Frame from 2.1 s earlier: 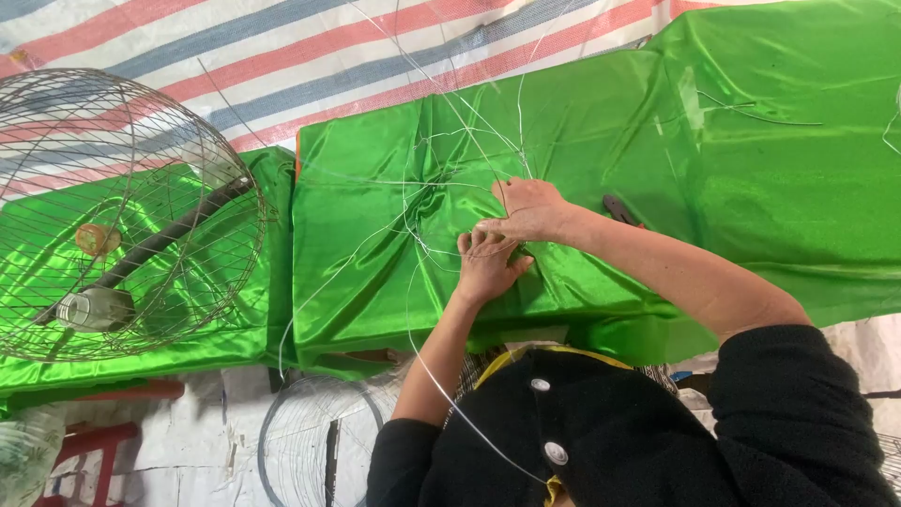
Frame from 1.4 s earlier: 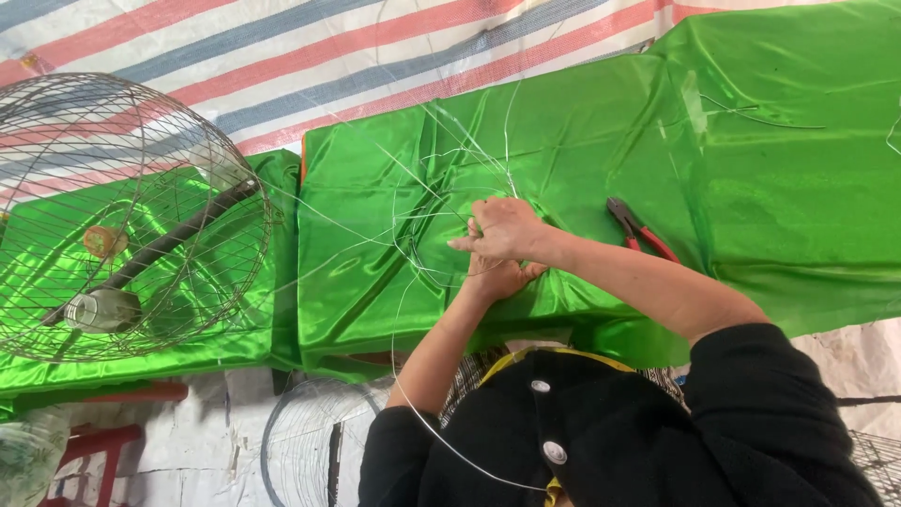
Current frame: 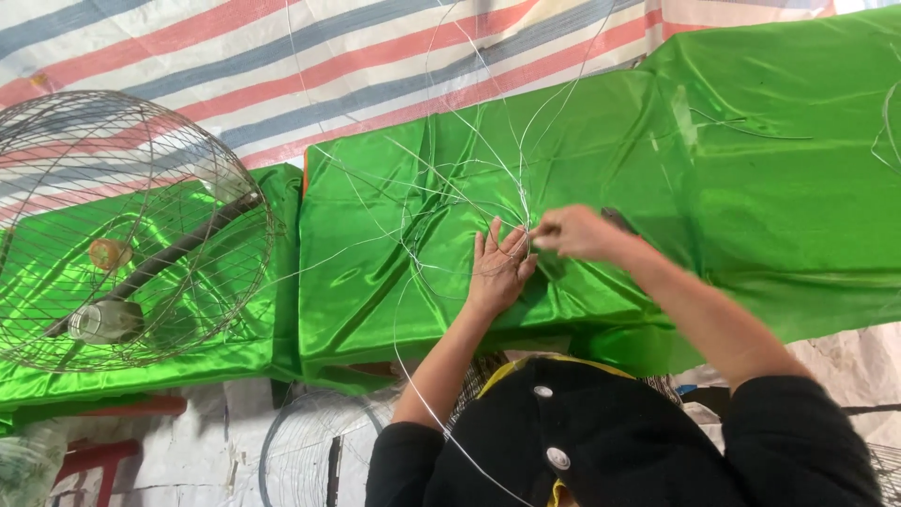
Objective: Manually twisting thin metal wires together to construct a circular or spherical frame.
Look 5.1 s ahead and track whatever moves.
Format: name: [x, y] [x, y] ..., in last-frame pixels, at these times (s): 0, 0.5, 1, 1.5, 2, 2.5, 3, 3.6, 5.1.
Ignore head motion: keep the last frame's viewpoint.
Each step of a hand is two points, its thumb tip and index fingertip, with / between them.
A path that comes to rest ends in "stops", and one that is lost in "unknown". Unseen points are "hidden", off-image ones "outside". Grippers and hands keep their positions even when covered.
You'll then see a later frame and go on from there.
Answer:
left hand: [537, 262]/[537, 232] [531, 262]/[531, 239] [531, 264]/[525, 246] [532, 263]/[524, 238] [531, 262]/[529, 247] [530, 263]/[532, 244] [533, 251]/[533, 239] [531, 246]/[533, 235] [529, 255]/[541, 241]
right hand: [539, 251]/[538, 246] [526, 250]/[525, 236] [520, 217]/[525, 201] [522, 210]/[530, 214] [527, 172]/[523, 162] [529, 177]/[538, 169] [518, 178]/[535, 161] [541, 169]/[549, 139] [569, 109]/[558, 74]

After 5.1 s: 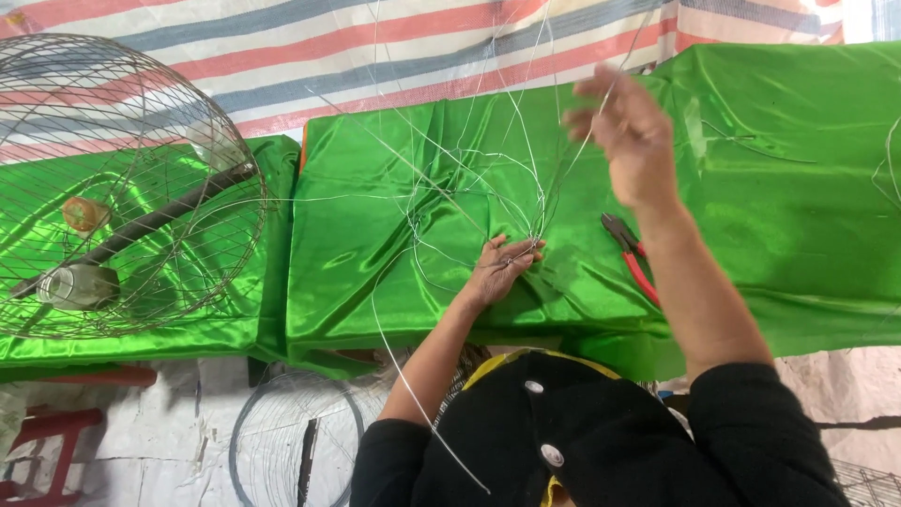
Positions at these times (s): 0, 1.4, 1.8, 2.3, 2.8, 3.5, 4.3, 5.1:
left hand: [531, 255]/[543, 241] [527, 277]/[525, 233] [510, 268]/[517, 225] [505, 268]/[509, 228] [495, 250]/[497, 232] [481, 245]/[507, 235] [450, 237]/[491, 230] [438, 237]/[487, 233]
right hand: [597, 111]/[590, 73] [524, 249]/[517, 188] [519, 237]/[513, 185] [517, 230]/[505, 188] [521, 226]/[517, 187] [519, 232]/[504, 200] [520, 245]/[510, 213] [521, 257]/[508, 245]

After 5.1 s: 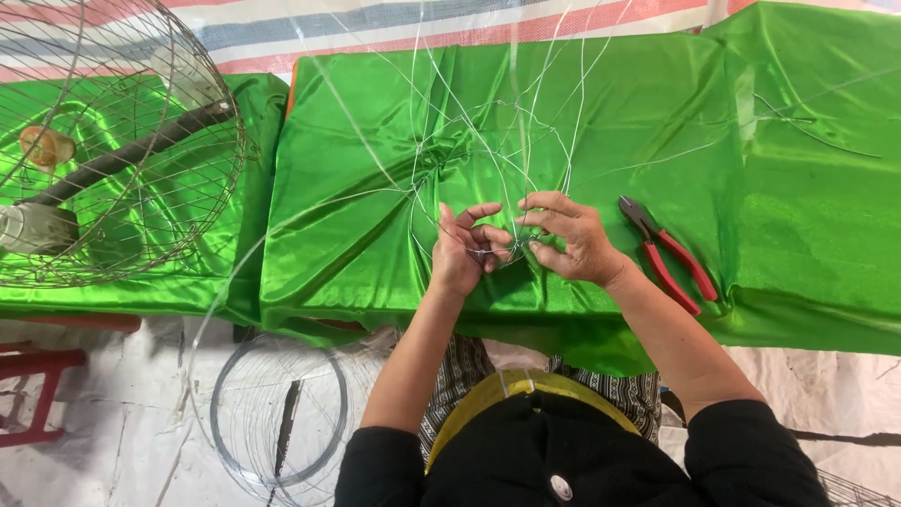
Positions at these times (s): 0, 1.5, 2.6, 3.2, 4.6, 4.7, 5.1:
thin silver wire frame with loose strands: [489, 182] [482, 181] [480, 178] [482, 181] [478, 185] [476, 185] [469, 183]
left hand: [439, 207]/[494, 208] [440, 210]/[512, 216] [438, 204]/[498, 210] [499, 224]/[513, 218] [527, 245]/[526, 238] stops
right hand: [531, 241]/[518, 225] [541, 232]/[523, 208] [551, 220]/[551, 209] [525, 247]/[526, 245] [515, 159]/[501, 132] [500, 158]/[481, 128] [494, 146]/[482, 123]

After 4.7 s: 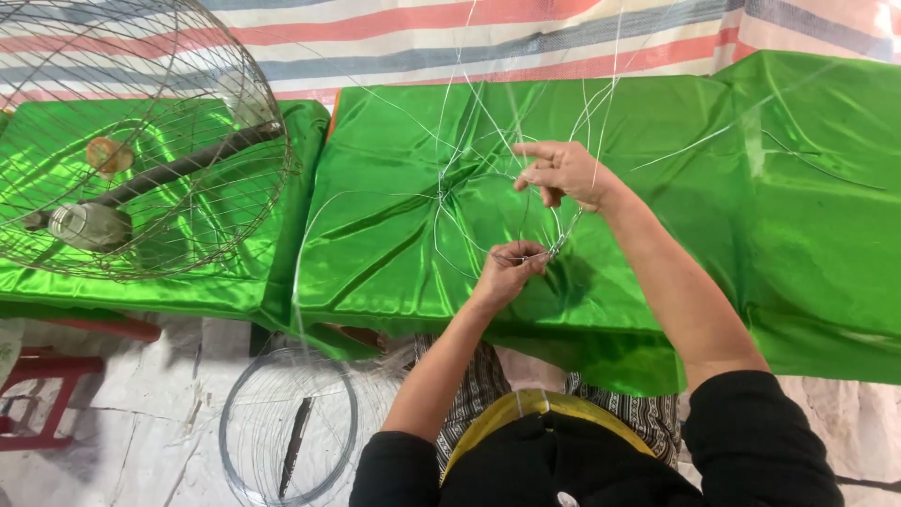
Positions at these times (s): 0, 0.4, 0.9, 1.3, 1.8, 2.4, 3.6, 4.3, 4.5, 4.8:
left hand: [549, 260]/[548, 255] [545, 255]/[544, 254] [545, 256]/[544, 255] [548, 257]/[547, 256] [547, 259]/[548, 257] [549, 257]/[553, 248] [525, 260]/[532, 263] [518, 260]/[527, 261] [511, 255]/[522, 257] [506, 256]/[518, 259]
right hand: [527, 177]/[511, 151] [523, 166]/[513, 146] [521, 168]/[516, 166] [523, 186]/[522, 190] [525, 207]/[520, 210] [527, 200]/[522, 204] [517, 197]/[509, 195] [510, 221]/[500, 213] [509, 232]/[509, 200] [503, 220]/[492, 212]

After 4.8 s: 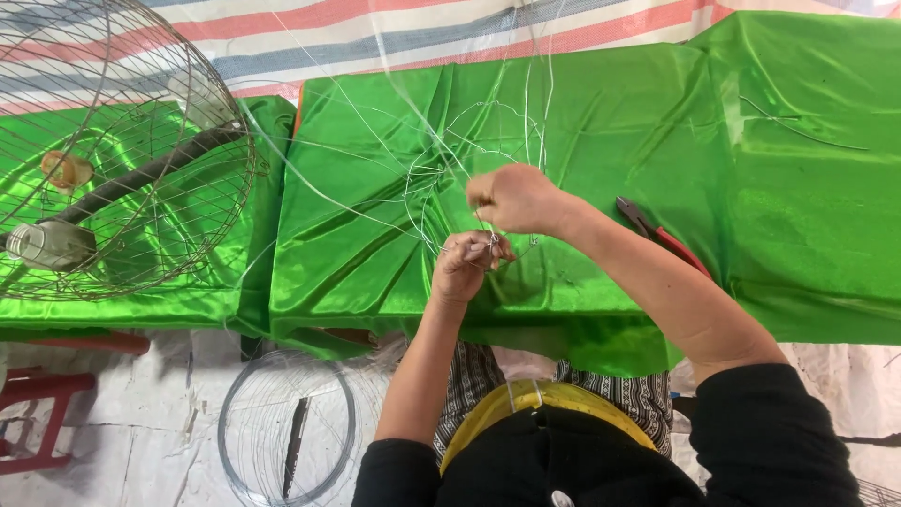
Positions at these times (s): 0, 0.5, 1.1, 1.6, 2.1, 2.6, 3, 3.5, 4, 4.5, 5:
left hand: [481, 249]/[495, 251] [481, 247]/[492, 244] [480, 246]/[487, 248] [484, 242]/[490, 246] [484, 239]/[489, 242] [488, 235]/[491, 236] [492, 240]/[501, 240] [500, 238]/[505, 238] stops
right hand: [477, 212]/[466, 204] [484, 221]/[485, 225] [504, 264]/[494, 216] [515, 246]/[488, 212] [520, 250]/[502, 239] [509, 266]/[498, 239] [521, 256]/[504, 228] [515, 240]/[503, 216] [515, 244]/[511, 233] [520, 265]/[508, 242] [520, 258]/[515, 250]

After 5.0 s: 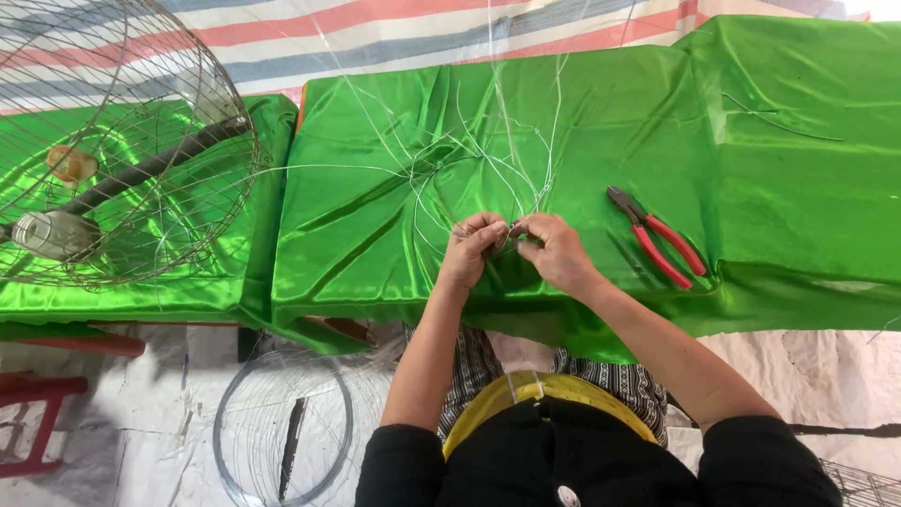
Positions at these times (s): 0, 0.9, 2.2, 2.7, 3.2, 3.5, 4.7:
thin silver wire frame with loose strands: [480, 184] [482, 192] [471, 188] [469, 187] [473, 182] [483, 187] [508, 189]
left hand: [503, 225]/[503, 229] [517, 219]/[514, 228] [505, 219]/[502, 227] [507, 218]/[505, 227] [505, 220]/[506, 230] [532, 247]/[526, 230] [427, 138]/[422, 144]
right hand: [517, 247]/[512, 239] [515, 241]/[518, 243] [513, 240]/[519, 254] [522, 250]/[520, 237] [530, 227]/[523, 216] [551, 223]/[542, 215] [571, 231]/[560, 225]

